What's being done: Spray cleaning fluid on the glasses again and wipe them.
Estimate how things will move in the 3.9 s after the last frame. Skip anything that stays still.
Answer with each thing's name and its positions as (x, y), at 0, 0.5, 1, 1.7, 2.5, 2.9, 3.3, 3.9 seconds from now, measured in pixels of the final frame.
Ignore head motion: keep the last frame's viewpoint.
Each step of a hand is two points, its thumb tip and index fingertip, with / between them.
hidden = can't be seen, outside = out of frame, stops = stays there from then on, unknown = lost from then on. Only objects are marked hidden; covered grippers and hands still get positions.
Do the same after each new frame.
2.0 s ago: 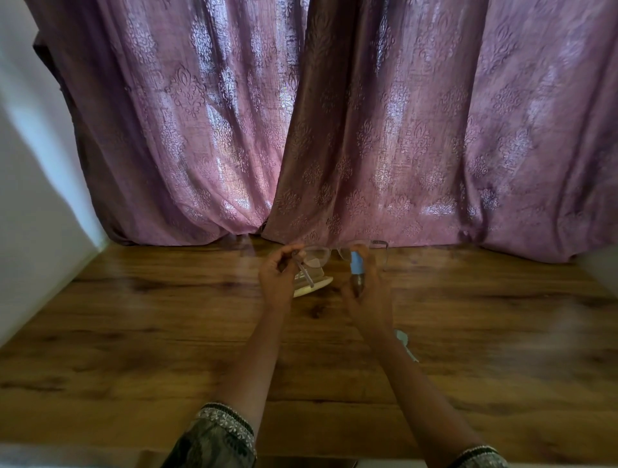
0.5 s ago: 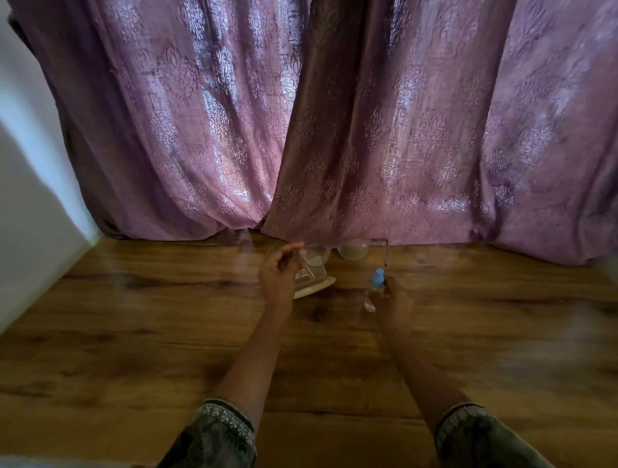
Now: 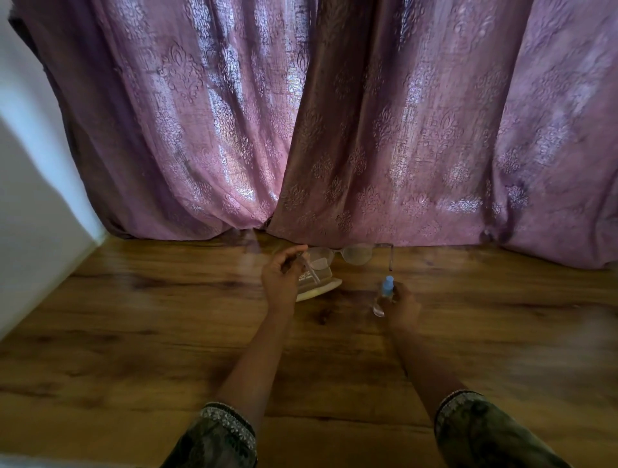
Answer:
clear-framed eyeglasses: (338, 254) (341, 257) (353, 273) (367, 264) (364, 259) (361, 259) (361, 257) (357, 255)
small spray bottle with blue top: (383, 296) (391, 310) stops
grey-green cleaning cloth: hidden hidden (406, 350) (353, 275) (341, 272) (338, 270) stops
left hand: (302, 258)/(304, 247) (306, 262)/(308, 252) (318, 275)/(322, 265) (331, 270)/(333, 261) (324, 265)/(324, 257) (321, 266)/(323, 257) (320, 265)/(322, 255) (318, 262)/(319, 252)
right hand: (386, 298)/(387, 288) (396, 304)/(402, 300) (398, 353)/(413, 341) (343, 272)/(347, 266) (348, 278)/(346, 266) (345, 280)/(342, 271) (344, 274)/(342, 266) (331, 285)/(327, 275)

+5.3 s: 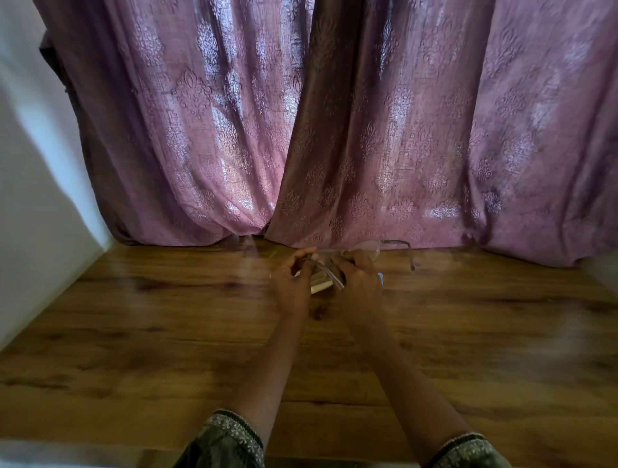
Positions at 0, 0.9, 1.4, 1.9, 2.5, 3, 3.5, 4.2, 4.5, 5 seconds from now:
clear-framed eyeglasses: (346, 252) (341, 256) (342, 258) (341, 261) (339, 261) (339, 259) (337, 257) (336, 257) (333, 258) (338, 255)
grey-green cleaning cloth: (333, 264) (368, 267) (364, 263) (351, 271) (358, 270) (353, 264) stops
left hand: (313, 258)/(314, 249) (306, 264)/(307, 254) (307, 263)/(311, 253) (306, 265)/(310, 255) (306, 265)/(309, 257) (306, 261)/(308, 253) (303, 261)/(306, 253) (301, 264)/(302, 253) (298, 265)/(300, 253) (303, 260)/(305, 252)
right hand: (335, 269)/(333, 261) (368, 265)/(368, 258) (363, 265)/(365, 251) (356, 275)/(354, 260) (364, 271)/(364, 258) (359, 269)/(357, 253) (354, 267)/(352, 253) (355, 263)/(354, 247) (362, 264)/(362, 251) (355, 265)/(354, 250)

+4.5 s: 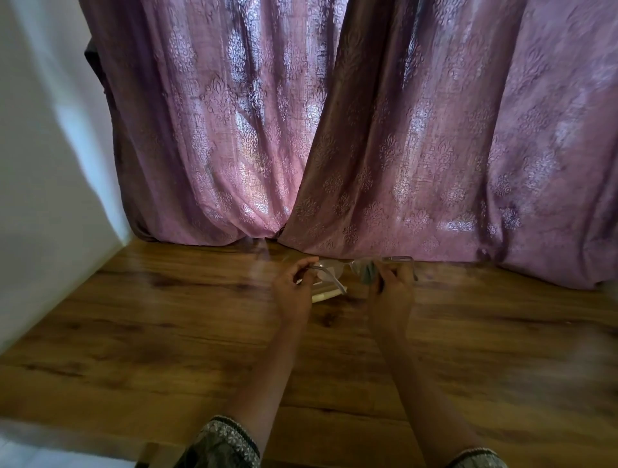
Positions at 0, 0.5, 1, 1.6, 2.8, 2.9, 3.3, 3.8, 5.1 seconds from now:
clear-framed eyeglasses: (348, 265) (353, 263) (346, 242) (356, 248) (369, 252) (369, 253) (373, 253) (355, 246) (382, 268)
grey-green cleaning cloth: (369, 272) (365, 270) (389, 278) (376, 247) (413, 253) (398, 253) (414, 258) (407, 291) (419, 275)
left hand: (312, 271)/(315, 259) (318, 266)/(320, 258) (331, 255)/(329, 253) (341, 252)/(337, 245) (347, 256)/(345, 249) (349, 256)/(346, 249) (345, 252)/(341, 245) (310, 227)/(317, 227) (354, 267)/(356, 257)
right hand: (376, 274)/(377, 261) (370, 274)/(369, 259) (396, 278)/(392, 265) (375, 247)/(370, 237) (411, 255)/(408, 243) (387, 254)/(384, 242) (413, 256)/(410, 248) (403, 260)/(386, 268) (436, 257)/(421, 261)

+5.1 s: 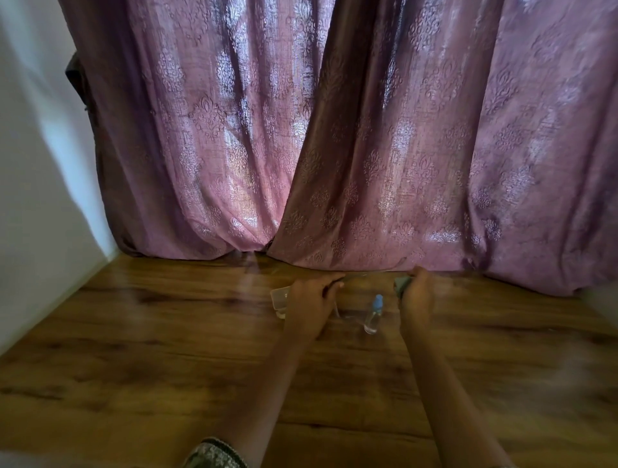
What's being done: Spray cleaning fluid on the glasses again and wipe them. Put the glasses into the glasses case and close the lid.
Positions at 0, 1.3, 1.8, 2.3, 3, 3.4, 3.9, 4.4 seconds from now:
clear-framed eyeglasses: (367, 280) (342, 275) (344, 275) (344, 275) (317, 274) (324, 273) (336, 273) (341, 276)
grey-green cleaning cloth: (402, 287) (358, 285) (368, 283) (388, 277) (376, 326) (376, 376) stops
left hand: (340, 279)/(342, 270) (319, 278)/(326, 268) (316, 279)/(324, 270) (317, 273)/(321, 269) (291, 267)/(289, 261) (289, 271)/(287, 263) (301, 270)/(300, 263) (306, 270)/(301, 261)
right hand: (419, 269)/(405, 273) (354, 281)/(347, 270) (360, 279)/(352, 269) (386, 275)/(374, 265) (385, 334)/(380, 322) (378, 360)/(376, 364) (379, 267)/(383, 253) (381, 270)/(375, 248)

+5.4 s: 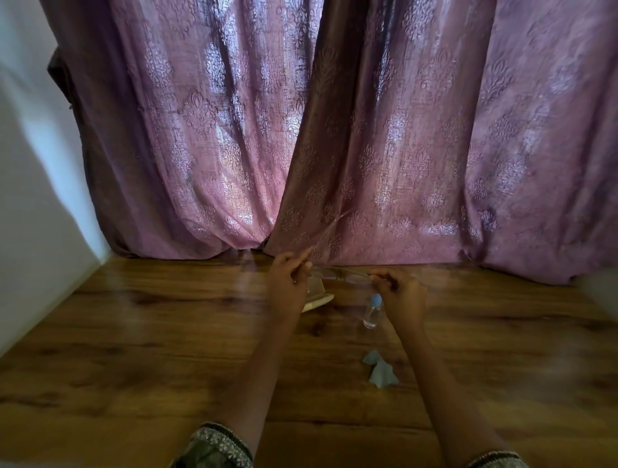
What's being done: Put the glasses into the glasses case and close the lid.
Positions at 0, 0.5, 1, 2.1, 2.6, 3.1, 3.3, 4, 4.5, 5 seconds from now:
clear-framed eyeglasses: (340, 276) (346, 276) (353, 260) (339, 237) (322, 229) (309, 229) (296, 239) (259, 307) (255, 322) (257, 322)
translucent cream glasses case: (312, 295) (312, 295) (312, 295) (312, 295) (312, 295) (300, 290) (297, 298) (295, 330) (290, 332) (289, 330)
left hand: (307, 262)/(307, 245) (313, 267)/(320, 257) (317, 257)/(318, 246) (277, 261)/(274, 262) unknown
right hand: (374, 277)/(370, 271) (376, 278)/(374, 273) (387, 263)/(385, 256) (388, 248)/(383, 242) (386, 256)/(384, 250) (385, 260)/(382, 254) (375, 273)/(372, 268) (347, 331)/(345, 326) (340, 341)/(340, 337) (334, 350)/(339, 340)

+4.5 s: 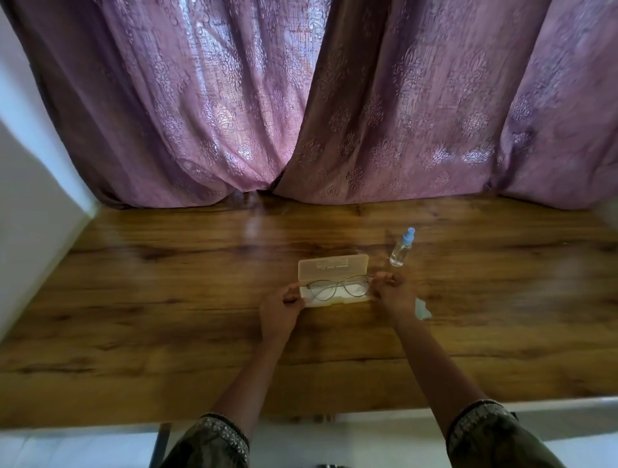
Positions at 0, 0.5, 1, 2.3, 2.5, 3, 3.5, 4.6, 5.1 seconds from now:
grey-green cleaning cloth: (421, 310) (421, 310) (421, 310) (421, 310) (421, 310) (416, 307) (412, 304) (375, 244) (366, 235)
left hand: (306, 302)/(300, 285) (305, 301)/(301, 284) (307, 299)/(303, 287) (291, 275)/(297, 290) (291, 273)/(296, 289) (306, 261)/(306, 255) (334, 258)/(339, 258) (354, 215)/(365, 227) (362, 214)/(367, 216)
right hand: (373, 282)/(373, 278) (367, 291)/(370, 281) (363, 294)/(369, 277) (359, 278)/(365, 277) (359, 274)/(364, 281) (404, 282)/(406, 281) (424, 310)/(432, 309) (392, 216)/(399, 218) (385, 196)/(377, 198)

